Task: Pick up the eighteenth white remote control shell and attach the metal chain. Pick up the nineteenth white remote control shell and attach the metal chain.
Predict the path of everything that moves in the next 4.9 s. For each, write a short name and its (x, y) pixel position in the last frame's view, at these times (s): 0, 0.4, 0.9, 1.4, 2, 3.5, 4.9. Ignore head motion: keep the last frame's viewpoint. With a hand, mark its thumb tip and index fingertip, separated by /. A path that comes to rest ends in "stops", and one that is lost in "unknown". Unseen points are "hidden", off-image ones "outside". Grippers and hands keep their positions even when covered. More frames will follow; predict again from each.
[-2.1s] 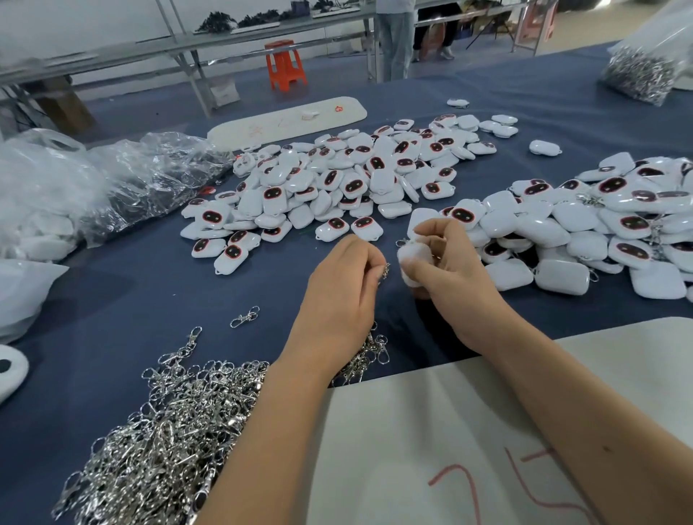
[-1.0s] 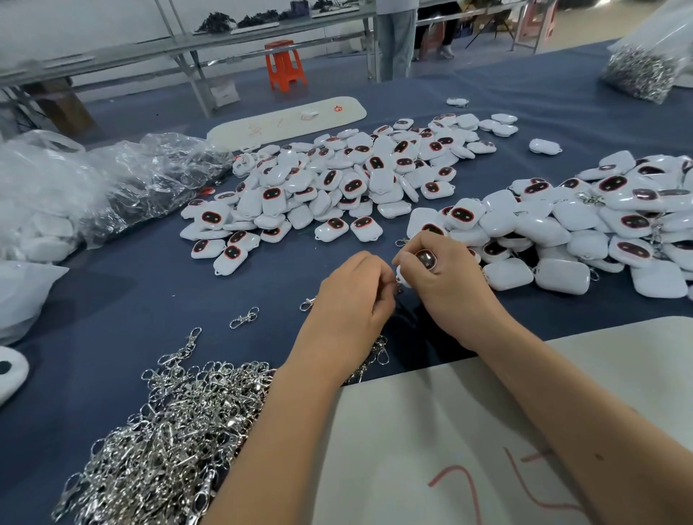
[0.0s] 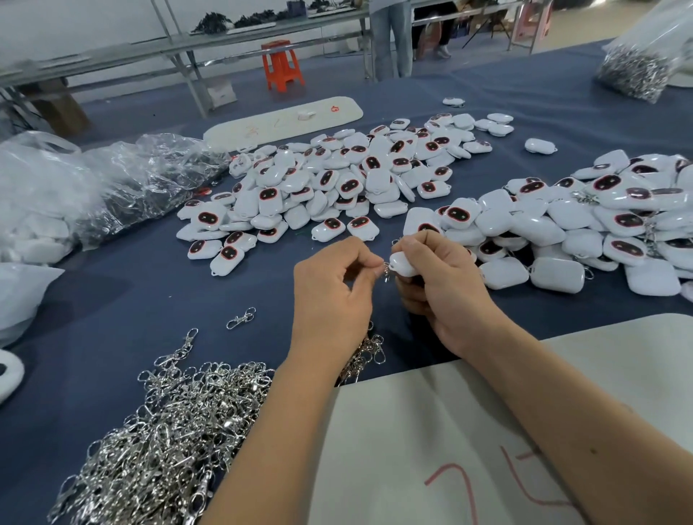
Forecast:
white remote control shell: (406, 263) (411, 255) (405, 259) (403, 251) (396, 255) hidden (467, 281)
metal chain with clasp: (387, 272) (389, 264) (381, 276) (387, 264) (371, 285) hidden hidden
left hand: (375, 268)/(382, 269) (377, 264)/(385, 259) (365, 264)/(379, 269) (379, 257)/(381, 246) (351, 269)/(370, 271) (344, 268)/(332, 259) (346, 260)/(350, 262)
right hand: (402, 242)/(400, 256) (409, 229)/(409, 251) (401, 228)/(405, 255) (406, 224)/(403, 246) (376, 270)/(379, 251) (433, 245)/(467, 198) (371, 247)/(361, 253)

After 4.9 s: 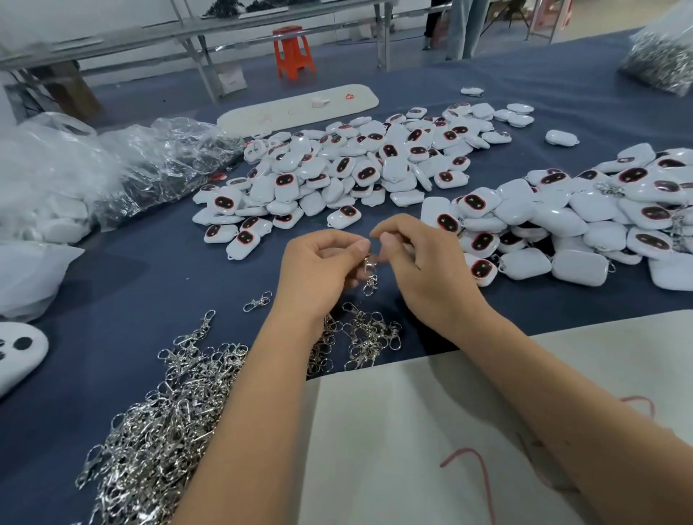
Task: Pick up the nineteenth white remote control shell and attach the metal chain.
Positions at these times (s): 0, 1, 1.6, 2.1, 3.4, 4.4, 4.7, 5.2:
white remote control shell: hidden (422, 261) (425, 259) (429, 255) (433, 243) (426, 248) (428, 248) (431, 244)
metal chain with clasp: (370, 275) (374, 273) (384, 267) (378, 269) (379, 269) (394, 273) (395, 265) (397, 251)
left hand: (364, 247)/(368, 249) (372, 254)/(376, 252) (376, 254)/(383, 254) (370, 244)/(378, 249) (367, 251)/(376, 257) (374, 267)/(390, 270) (375, 269)/(394, 264) (398, 256)/(406, 247)
right hand: (390, 234)/(379, 240) (387, 254)/(381, 251) (389, 252)/(382, 248) (390, 248)/(386, 247) (417, 243)/(408, 223) (409, 230)/(410, 245) (412, 233)/(417, 245) (424, 219)/(426, 241)

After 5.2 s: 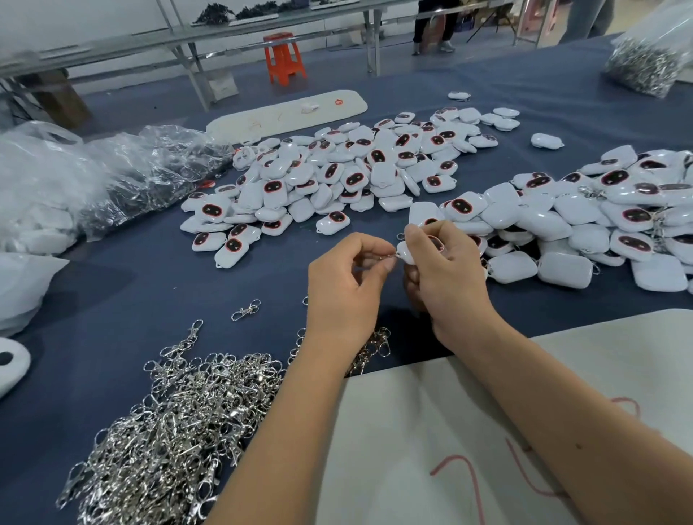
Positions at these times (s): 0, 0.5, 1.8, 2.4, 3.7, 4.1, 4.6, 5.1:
white remote control shell: (418, 249) (402, 253) (388, 248) (383, 242) (388, 241) (384, 239) (386, 245) (437, 223)
metal chain with clasp: (384, 257) hidden (363, 279) (345, 241) (367, 248) (363, 239) (364, 249) (407, 244)
left hand: (386, 262)/(393, 253) (375, 271)/(376, 276) (350, 265)/(358, 271) (357, 247)/(352, 237) (361, 251)/(370, 235) (362, 247)/(362, 241) (355, 249)/(364, 249) (362, 251)/(362, 239)
right hand: (411, 225)/(413, 246) (383, 236)/(392, 247) (370, 255)/(385, 243) (384, 242)/(381, 234) (400, 228)/(381, 229) (395, 232)/(385, 230) (395, 233)/(388, 234) (422, 226)/(447, 205)

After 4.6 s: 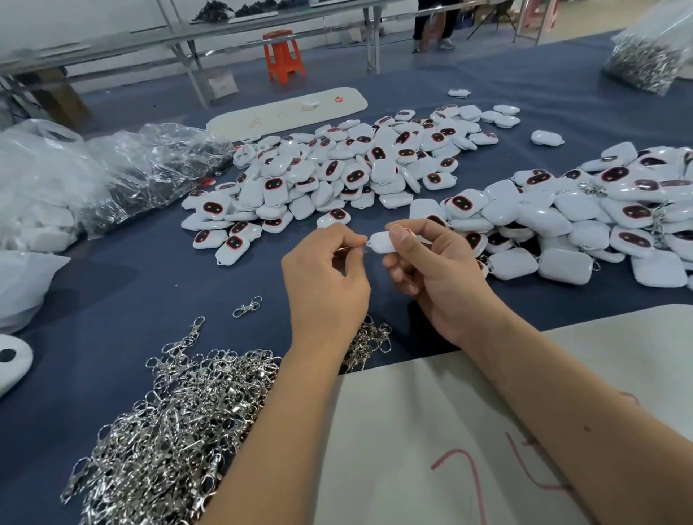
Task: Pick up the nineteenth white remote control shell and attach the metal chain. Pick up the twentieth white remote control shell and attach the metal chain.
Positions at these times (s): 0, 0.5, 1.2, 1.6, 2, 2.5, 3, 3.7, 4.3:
white remote control shell: (387, 241) (439, 219) (470, 261) stops
white remote control shell: (334, 219) (334, 219) (334, 219) (333, 235) (368, 232) (391, 267) (412, 256) stops
metal chain with clasp: (365, 246) (408, 241) (434, 260) hidden hidden hidden hidden hidden hidden
metal chain with clasp: hidden hidden hidden hidden hidden (351, 270) (362, 270) (371, 260) (369, 254)
left hand: (356, 245)/(365, 245) (362, 248)/(363, 236) (334, 267)/(352, 263) (349, 271)/(353, 277) (366, 284)/(356, 281) (351, 252)/(348, 258) (362, 258)/(358, 256) (362, 257)/(368, 261) (363, 257)/(363, 261)
right hand: (396, 230)/(388, 231) (422, 223)/(447, 202) (364, 249)/(348, 212) (343, 246)/(320, 213) (360, 240)/(362, 219) (359, 264)/(354, 259) (373, 252)/(367, 253) (380, 254)/(368, 254) (375, 251)/(363, 256)

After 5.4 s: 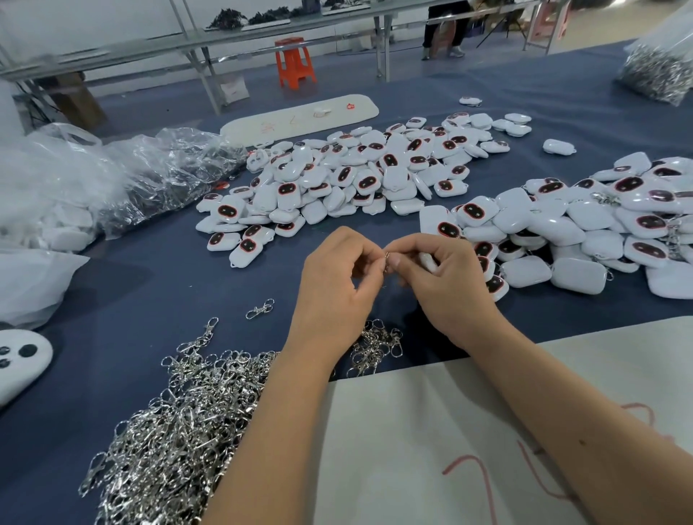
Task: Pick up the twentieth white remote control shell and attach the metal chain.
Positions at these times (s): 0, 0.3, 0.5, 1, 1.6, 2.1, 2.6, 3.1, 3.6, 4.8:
white remote control shell: (428, 261) (426, 266) (425, 265) (417, 253) (416, 258) (415, 264) (414, 266) (421, 257) (418, 256) (411, 245)
metal chain with clasp: (387, 263) (385, 263) (384, 264) (382, 257) (392, 273) (393, 283) (398, 273) (403, 261) (399, 265) (393, 262)
left hand: (376, 261)/(381, 266) (375, 257)/(381, 262) (373, 257)/(379, 262) (369, 255)/(374, 264) (381, 274)/(387, 278) (381, 279)/(385, 284) (384, 275)/(389, 283) (399, 268)/(401, 256) (392, 254)/(400, 249) (379, 258)/(388, 245)
right hand: (393, 259)/(382, 260) (400, 252)/(386, 252) (395, 252)/(387, 252) (413, 245)/(410, 225) (397, 239)/(396, 250) (399, 250)/(393, 263) (405, 250)/(396, 262) (415, 238)/(402, 249) (412, 234)/(399, 250) (413, 226)/(399, 235)

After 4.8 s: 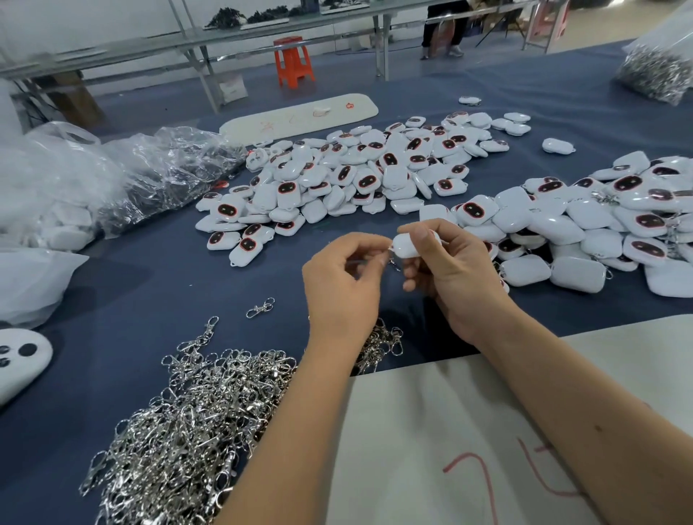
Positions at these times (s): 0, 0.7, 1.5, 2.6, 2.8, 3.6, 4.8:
white remote control shell: (412, 244) (406, 242) (415, 245) (385, 254) (386, 253) (388, 252) (405, 248)
metal chain with clasp: (393, 261) (381, 238) (387, 253) (359, 244) (359, 245) (358, 255) (375, 259)
left hand: (380, 257)/(389, 244) (379, 250)/(380, 241) (385, 259)/(392, 253) (361, 251)/(367, 252) (361, 249)/(363, 254) (357, 261)/(363, 266) (362, 264)/(371, 273)
right hand: (413, 225)/(399, 234) (400, 236)/(392, 234) (407, 227)/(407, 260) (374, 262)/(372, 240) (376, 261)/(369, 241) (378, 256)/(375, 251) (397, 246)/(399, 243)

